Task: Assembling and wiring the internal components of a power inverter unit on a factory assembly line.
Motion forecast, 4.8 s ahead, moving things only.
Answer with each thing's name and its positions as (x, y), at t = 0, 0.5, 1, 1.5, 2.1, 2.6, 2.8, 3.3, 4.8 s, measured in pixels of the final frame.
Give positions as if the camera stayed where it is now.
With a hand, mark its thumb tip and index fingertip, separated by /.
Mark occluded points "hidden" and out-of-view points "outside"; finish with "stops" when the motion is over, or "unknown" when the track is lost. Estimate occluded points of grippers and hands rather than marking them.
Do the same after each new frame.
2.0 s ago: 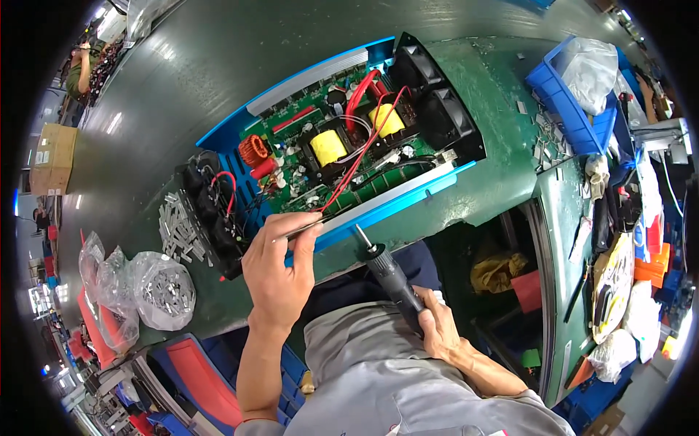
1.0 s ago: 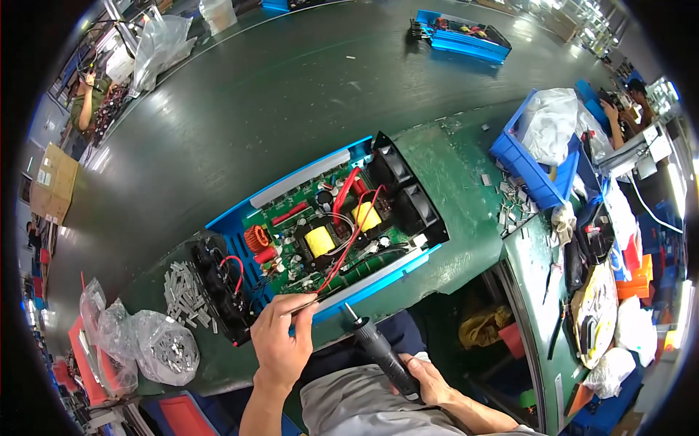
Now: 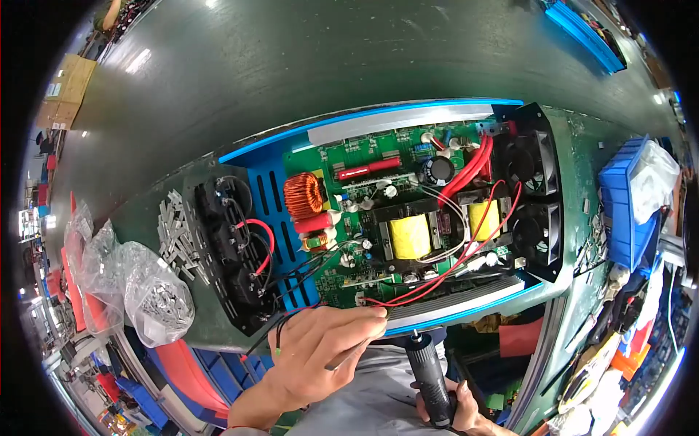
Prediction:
open blue power inverter: (584, 36) (584, 36) (584, 36) (584, 36) (584, 36) (584, 36) (584, 36) (584, 36) outside
black electric screwdriver: (428, 376) (409, 364) (413, 365) (417, 381) (419, 377) (568, 300) (571, 234) stops
metal tweezers: (349, 351) hidden hidden hidden hidden hidden (381, 405) hidden hidden
left hand: (371, 327)/(372, 322) (371, 350)/(386, 333) (388, 333)/(393, 307) (366, 351)/(389, 306) (375, 338)/(387, 310) (433, 391)/(444, 383) (404, 377)/(412, 370) (341, 151)/(330, 127) (376, 140)/(355, 130)
right hand: (462, 381)/(410, 384) (423, 394)/(403, 387) (417, 391)/(402, 387) (441, 390)/(406, 390) (437, 378)/(384, 402) (552, 322)/(546, 300) (568, 266)/(579, 244) (570, 78)/(575, 67) (523, 36)/(529, 7)

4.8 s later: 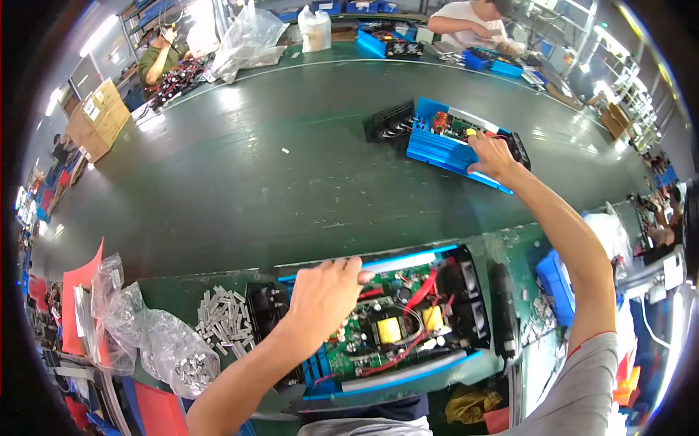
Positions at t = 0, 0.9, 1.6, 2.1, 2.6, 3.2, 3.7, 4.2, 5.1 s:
open blue power inverter: (377, 325) (372, 310) (391, 302) (410, 329) (406, 347) (386, 314) stops
open blue power inverter: (459, 142) (583, 255) (588, 266) stops
metal tweezers: hidden (364, 260) (367, 294) (370, 322) hidden hidden (226, 378) hidden hidden
left hand: (362, 276)/(350, 269) (358, 262)/(341, 261) (350, 269)/(339, 270) (357, 321)/(372, 305) (351, 385)/(346, 358) (420, 373)/(397, 359) (225, 369)/(217, 363) (183, 360)/(176, 356) (285, 420)/(322, 400)
right hand: (467, 173)/(472, 147) (574, 274)/(589, 250) (495, 378)/(502, 367) (405, 413)/(403, 402) (467, 417)/(466, 396) (523, 269)/(524, 257) (441, 375)/(444, 366) (376, 402)/(378, 394) (360, 420)/(354, 407)

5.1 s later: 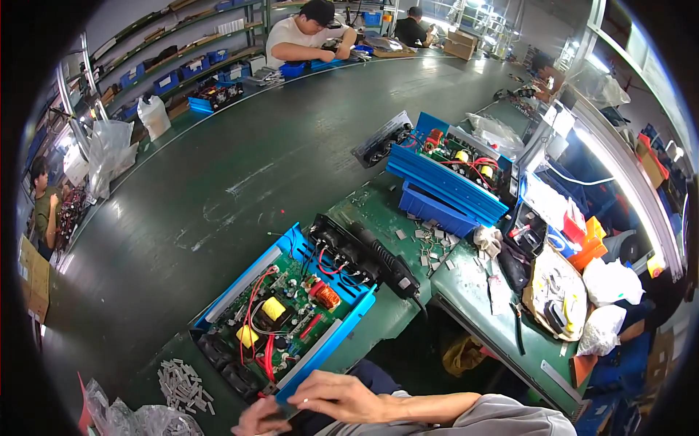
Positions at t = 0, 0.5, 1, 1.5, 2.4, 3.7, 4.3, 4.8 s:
black electric screwdriver: (387, 262) (387, 262) (387, 262) (387, 262) (420, 335) (352, 398) (379, 411) (381, 413)
metal tweezers: hidden (258, 401) (267, 391) (278, 389) (276, 378) (270, 377) (298, 407) (306, 419)
small metal clip: hidden hidden (311, 379) (314, 376) (292, 361) (296, 356) hidden hidden
left hand: (234, 429)/(268, 407) (262, 400)/(258, 390) (269, 392)/(263, 384) (278, 393)/(270, 383) (272, 380)/(268, 379) (279, 373)/(274, 372) (288, 387)/(280, 375) (297, 394)/(282, 376)
right hand: (301, 408)/(287, 398) (311, 392)/(302, 382) (317, 377)/(308, 368) (321, 377)/(314, 368) (416, 368)/(416, 350) (377, 413)/(369, 402) (400, 399)/(388, 432) (402, 402)/(395, 430)

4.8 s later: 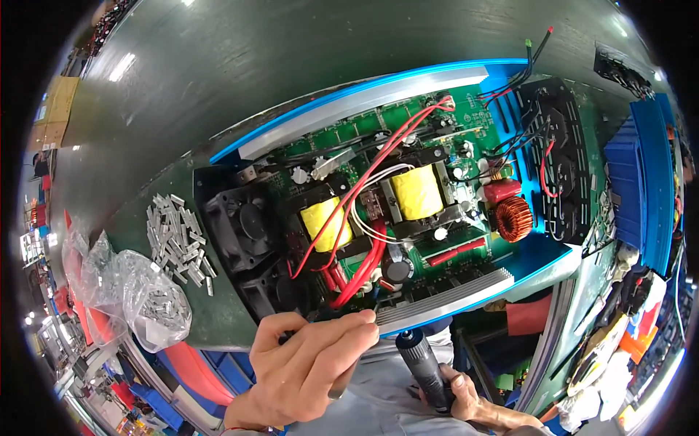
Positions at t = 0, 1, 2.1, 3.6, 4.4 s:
black electric screwdriver: (426, 371) (420, 368) (418, 373) (500, 335) (424, 336)
metal tweezers: (349, 365) hidden hidden (238, 315) (238, 315)
left hand: (360, 338)/(363, 330) (351, 363)/(332, 347) (360, 352)/(374, 310) (179, 288)/(171, 279) (168, 307)/(163, 290)
right hand: (458, 380)/(416, 380) (420, 397)/(415, 375) (442, 376)/(397, 384) (501, 347)/(479, 319) (420, 356)/(415, 340)

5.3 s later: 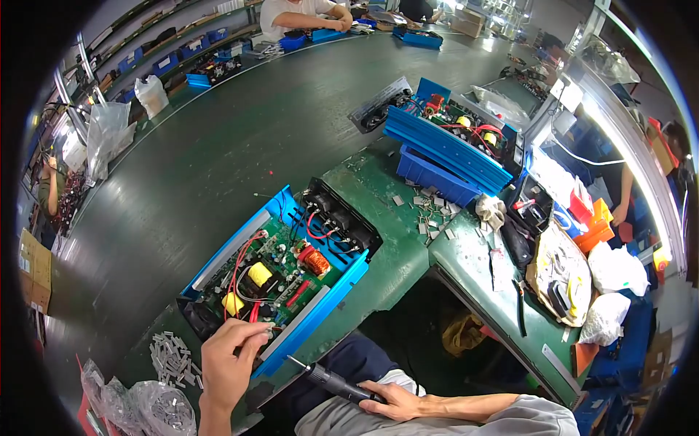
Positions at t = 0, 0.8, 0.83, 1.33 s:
left hand: (259, 340)/(260, 327) (258, 341)/(251, 336) (259, 342)/(252, 337) (258, 347)/(253, 343)

